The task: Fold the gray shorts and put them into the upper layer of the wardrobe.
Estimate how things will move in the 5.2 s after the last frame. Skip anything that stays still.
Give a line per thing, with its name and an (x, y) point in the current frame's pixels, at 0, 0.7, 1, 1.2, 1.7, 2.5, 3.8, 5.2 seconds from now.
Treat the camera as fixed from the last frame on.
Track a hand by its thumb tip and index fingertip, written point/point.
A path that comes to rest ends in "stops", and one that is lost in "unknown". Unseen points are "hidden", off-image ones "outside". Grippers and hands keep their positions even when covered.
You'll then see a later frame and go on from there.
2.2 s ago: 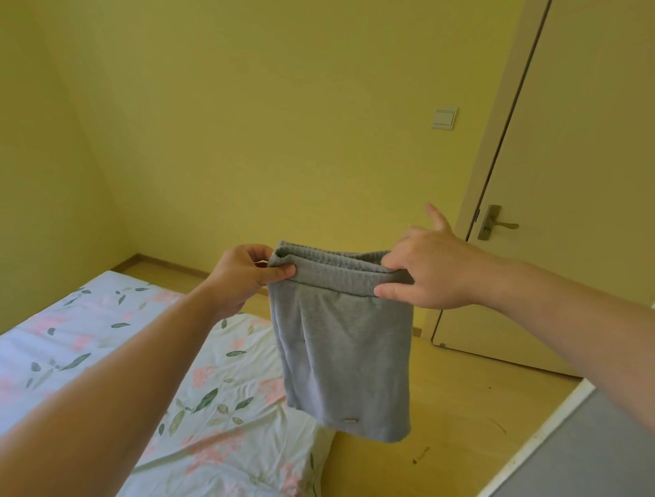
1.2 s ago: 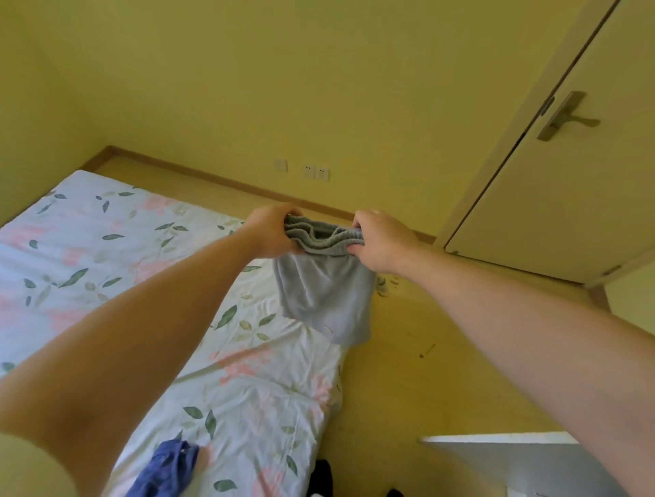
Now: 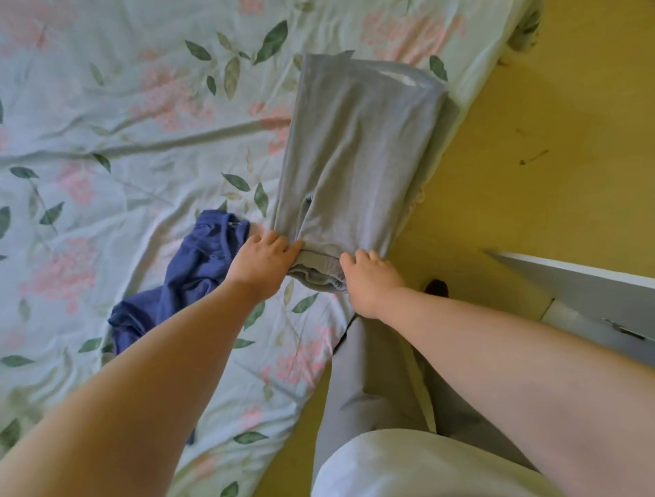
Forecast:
light gray shorts: (353, 169) (355, 163) (357, 157) (358, 157) (362, 161) (650, 195) hidden hidden
left hand: (284, 263)/(300, 235) (286, 195)/(292, 187) (328, 98)/(326, 100) (328, 99)/(323, 88) (331, 129)/(344, 116) (598, 158)/(597, 129) unknown
right hand: (353, 288)/(348, 265) (358, 222)/(359, 214) (393, 125)/(390, 123) (389, 117)/(390, 105) (383, 139)/(388, 131) outside unknown

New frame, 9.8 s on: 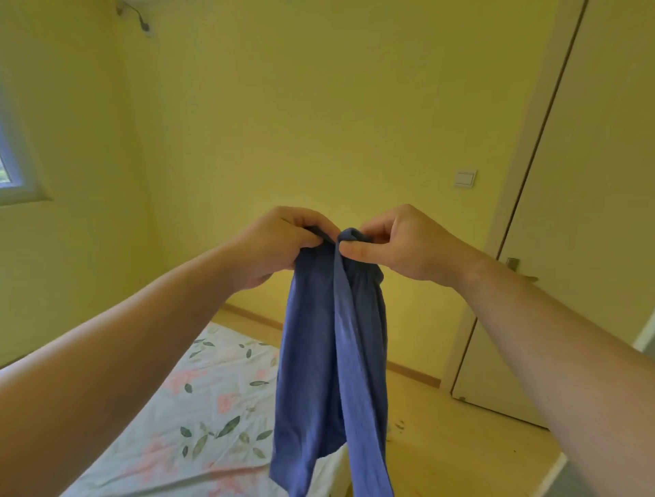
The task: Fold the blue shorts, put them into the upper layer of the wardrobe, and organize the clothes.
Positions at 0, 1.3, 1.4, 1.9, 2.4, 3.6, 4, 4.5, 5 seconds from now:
blue shorts: (330, 359) (302, 362) (304, 359) (310, 372) (307, 319) outside outside outside outside
left hand: (308, 246)/(339, 246) (294, 202)/(298, 217) (295, 207)/(299, 222) (298, 253)/(297, 266) (307, 231)/(311, 238) outside outside outside (250, 480)/(258, 475)
right hand: (342, 245)/(354, 260) (333, 267)/(343, 269) (341, 269)/(342, 272) (343, 276)/(347, 277) (351, 246)/(351, 243) outside outside outside outside/(281, 493)

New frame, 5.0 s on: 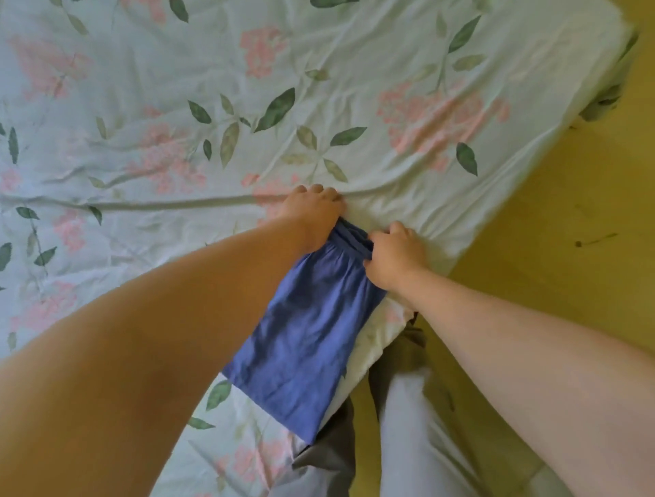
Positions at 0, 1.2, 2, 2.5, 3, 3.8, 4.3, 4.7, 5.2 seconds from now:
blue shorts: (307, 333) (277, 338) (280, 333) outside hidden hidden hidden hidden hidden
left hand: (320, 222)/(334, 209) (226, 317)/(234, 321) (227, 352)/(233, 351) outside/(272, 496) unknown
right hand: (369, 259)/(374, 242) (275, 374)/(277, 339) (273, 380)/(272, 364) outside unknown

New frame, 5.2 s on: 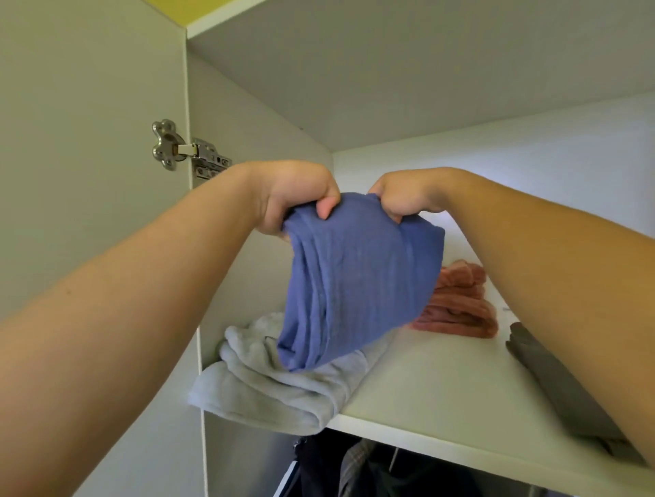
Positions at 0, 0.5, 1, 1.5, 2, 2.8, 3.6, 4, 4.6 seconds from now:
blue shorts: (353, 279) (329, 337) (303, 338) (367, 350) (356, 348) (336, 329) stops
dark gray folded garment: (568, 389) (568, 389) (568, 389) (568, 389) (568, 389) (568, 389) (597, 389) outside outside
left hand: (316, 222)/(328, 230) (274, 299)/(274, 306) (338, 482)/(385, 355) (267, 374)/(316, 352) (382, 334)/(382, 330) (494, 325)/(497, 322) (584, 335)/(576, 345) outside outside
right hand: (406, 218)/(379, 225) (308, 266)/(306, 268) (329, 324)/(336, 327) (394, 358)/(424, 362) (392, 348)/(395, 339) (544, 343)/(551, 343) outside outside outside

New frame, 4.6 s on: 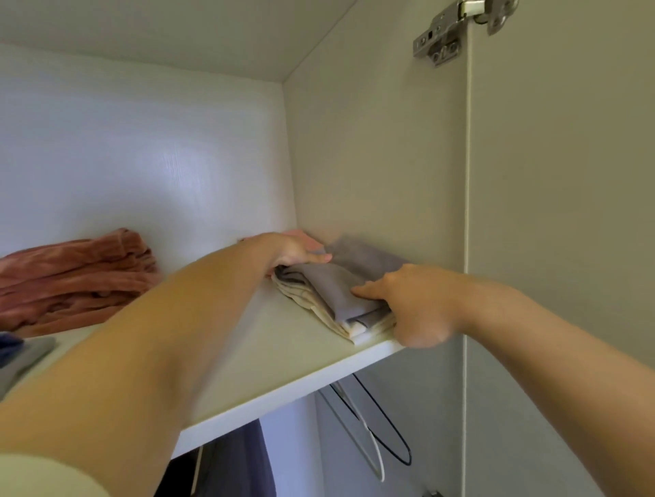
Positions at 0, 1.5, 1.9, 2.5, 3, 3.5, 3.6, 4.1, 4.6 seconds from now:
dark gray folded garment: (343, 279) (216, 320) (227, 315) stops
white folded garment: (338, 318) (199, 367) (217, 356) stops
pink folded garment: (302, 241) (302, 241) (302, 241) (274, 256) (253, 192) (145, 137) (161, 160) (206, 280) (205, 293)
left hand: (336, 258)/(315, 265) (191, 300)/(175, 282) (219, 263)/(207, 269) (234, 281)/(225, 273) (234, 269)/(177, 223) (87, 229)/(50, 160) (59, 235)/(49, 174) (79, 337)/(145, 289) (163, 262)/(141, 261)
right hand: (401, 320)/(350, 306) (218, 285)/(243, 275) (294, 225)/(304, 247) (292, 245)/(282, 249) (263, 130)/(257, 125) (208, 112)/(189, 92) (228, 144)/(206, 138) (273, 271)/(269, 278) (264, 258)/(279, 264)

